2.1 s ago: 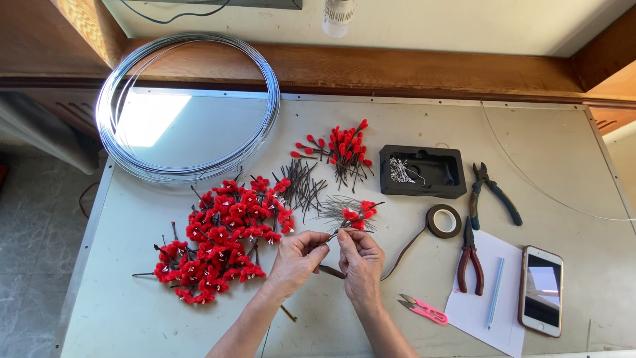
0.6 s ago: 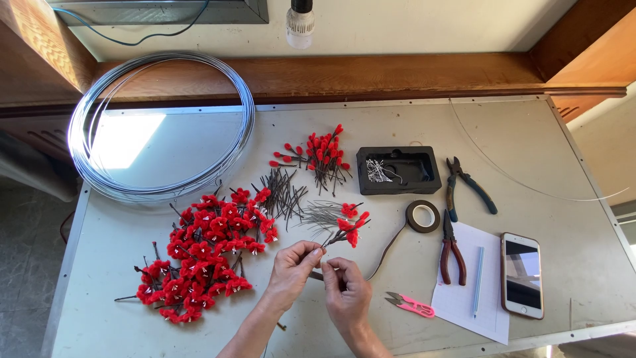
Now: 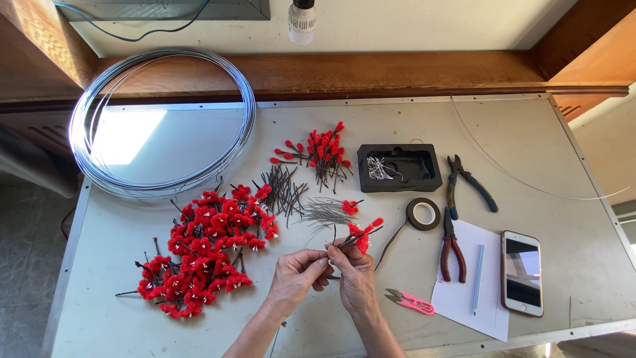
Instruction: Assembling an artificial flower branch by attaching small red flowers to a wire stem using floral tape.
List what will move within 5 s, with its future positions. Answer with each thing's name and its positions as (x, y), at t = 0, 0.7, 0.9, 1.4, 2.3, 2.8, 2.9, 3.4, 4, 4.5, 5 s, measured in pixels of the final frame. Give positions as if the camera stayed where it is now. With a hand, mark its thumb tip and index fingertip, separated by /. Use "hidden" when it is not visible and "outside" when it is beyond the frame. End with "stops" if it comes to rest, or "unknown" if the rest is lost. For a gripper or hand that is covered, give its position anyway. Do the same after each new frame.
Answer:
red flower sprig on wire stem: (358, 238) (345, 231) (350, 239) (350, 246) (352, 239) (377, 238) (377, 237) (375, 230) (372, 227) (366, 226) (357, 221)
strip of brown floral tape: (334, 277) (320, 274) (323, 273) (318, 272) (332, 250) (355, 240) (355, 242) (361, 244) (393, 232) (393, 234) (347, 244)
short curved dark stem piece: (335, 233) (321, 231) (311, 232) (306, 254) (303, 244) stops
left hand: (326, 259)/(333, 258) (316, 254)/(317, 254) (313, 257)/(314, 255) (288, 268)/(279, 272) (315, 260)/(326, 258) (349, 251)/(349, 239) (350, 251)/(351, 236) (349, 248)/(357, 237) (341, 246)/(351, 229) (347, 242)/(350, 235) (336, 238)/(339, 241)
right hand: (333, 251)/(332, 246) (324, 252)/(322, 246) (329, 249)/(328, 247) (328, 255)/(328, 254) (340, 257)/(341, 256) (365, 244)/(370, 245) (366, 244)/(370, 243) (367, 246)/(369, 238) (357, 239)/(358, 243) (353, 241)/(349, 241) (352, 252)/(348, 259)

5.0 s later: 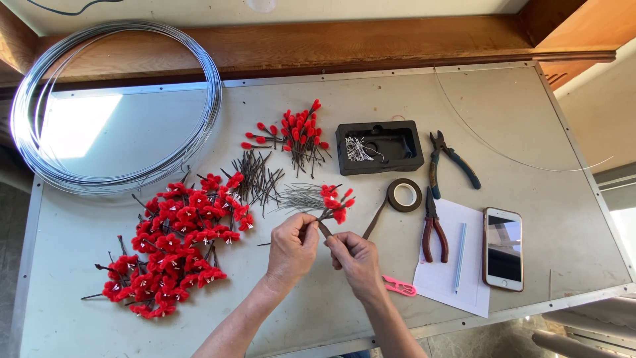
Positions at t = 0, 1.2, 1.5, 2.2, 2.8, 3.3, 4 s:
red flower sprig on wire stem: (335, 207) (368, 267) (353, 218) (347, 201) (341, 209) (341, 245) (361, 283)
strip of brown floral tape: (326, 231) (347, 255) (368, 236) (338, 234) (337, 231) (343, 225) (342, 260)
left hand: (313, 225)/(317, 228) (346, 272)/(340, 279) (326, 228)/(325, 240) (326, 217)/(325, 229) (320, 224)/(319, 229) (321, 254)/(317, 260) (334, 291)/(341, 297)
right hand: (331, 239)/(328, 246) (344, 238)/(339, 238) (346, 239)/(346, 218) (330, 249)/(338, 221) (349, 240)/(340, 247) (345, 212)/(356, 230) (323, 244)/(321, 242)

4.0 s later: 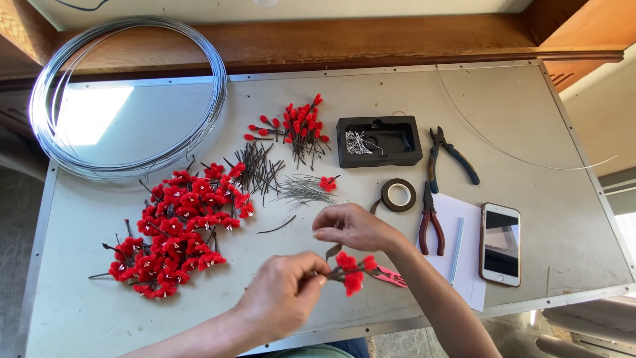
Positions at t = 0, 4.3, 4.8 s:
brown floral tape roll: (399, 195) (399, 177) (408, 179)
strip of brown floral tape: (333, 251) (287, 244) (269, 255)
pink thread snips: (389, 275) hidden (394, 175)
right hand: (316, 235)/(314, 233) (399, 180)/(403, 180) (397, 181)/(405, 179)

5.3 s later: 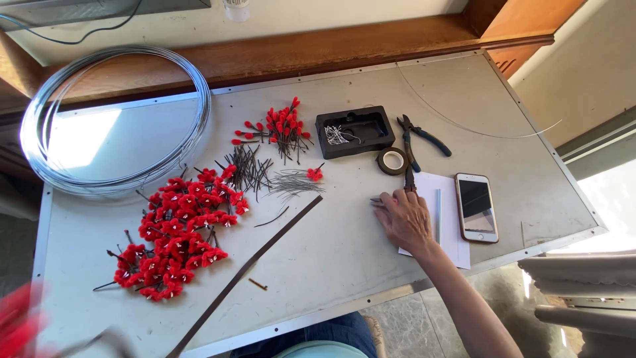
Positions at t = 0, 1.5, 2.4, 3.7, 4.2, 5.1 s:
red flower sprig on wire stem: (15, 320) (320, 187) (350, 200) (337, 196) (344, 226) (346, 256)
strip of brown floral tape: (248, 266) (327, 226) (377, 265) (325, 230) (374, 282) (394, 279)
pink thread snips: (380, 203) (395, 203) stops
left hand: (70, 291)/(94, 253) (304, 206)/(307, 203) (330, 209)/(335, 206) (313, 210)/(321, 204) (329, 244)/(329, 243) (320, 264)/(325, 261)
right hand: (379, 212)/(384, 201) (332, 242)/(345, 227) (421, 304)/(424, 282) (325, 249)/(325, 253) (348, 225)/(338, 233) (372, 268)/(355, 254)

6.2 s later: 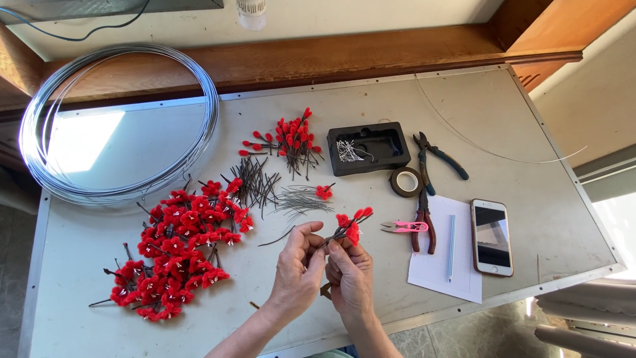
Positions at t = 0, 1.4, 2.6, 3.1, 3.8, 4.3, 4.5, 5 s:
red flower sprig on wire stem: (348, 228) (332, 207) (328, 207) (336, 207) (323, 202) (342, 214) (345, 213) (342, 208)
strip of brown floral tape: (326, 290) (359, 318) (355, 325) (355, 320) (356, 314) (355, 303) (353, 301) (348, 308)
left hand: (322, 249)/(322, 228) (332, 260)/(343, 260) (315, 242)/(321, 234) (307, 238)/(316, 244) (329, 242)/(334, 242) (330, 246)/(336, 258) (324, 245)/(336, 249) (321, 239)/(327, 249)
right hand: (332, 245)/(331, 250) (333, 237)/(333, 242) (317, 229)/(321, 230) (322, 228)/(318, 233) (328, 231)/(325, 235) (332, 237)/(333, 238) (331, 236)/(326, 232) (322, 232)/(323, 235)

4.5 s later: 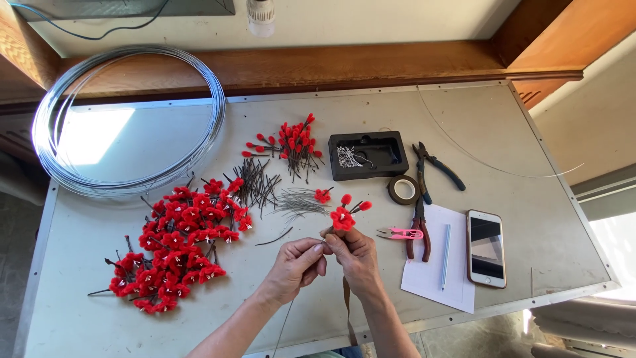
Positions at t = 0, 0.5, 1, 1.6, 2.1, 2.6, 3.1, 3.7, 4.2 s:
red flower sprig on wire stem: (343, 217) (341, 213) (322, 204) (330, 199) (335, 194) (331, 190) (334, 188) (319, 183) (360, 208)
strip of brown floral tape: (348, 303) (343, 310) (328, 316) (348, 294) (340, 298) (336, 302) (338, 325) (337, 255) (393, 277)
left hand: (322, 247)/(333, 252) (318, 241)/(324, 252) (296, 240)/(303, 248) (327, 245)/(337, 241) (315, 235)/(325, 242) (306, 224)/(314, 224) (304, 220)/(310, 217) (296, 211)/(300, 205) (333, 226)/(339, 224)
right hand: (329, 239)/(324, 235) (320, 235)/(321, 238) (305, 228)/(307, 236) (330, 230)/(328, 228) (322, 223)/(326, 232) (322, 226)/(316, 217) (312, 220)/(312, 217) (362, 295)/(358, 290) (456, 330)/(466, 317)

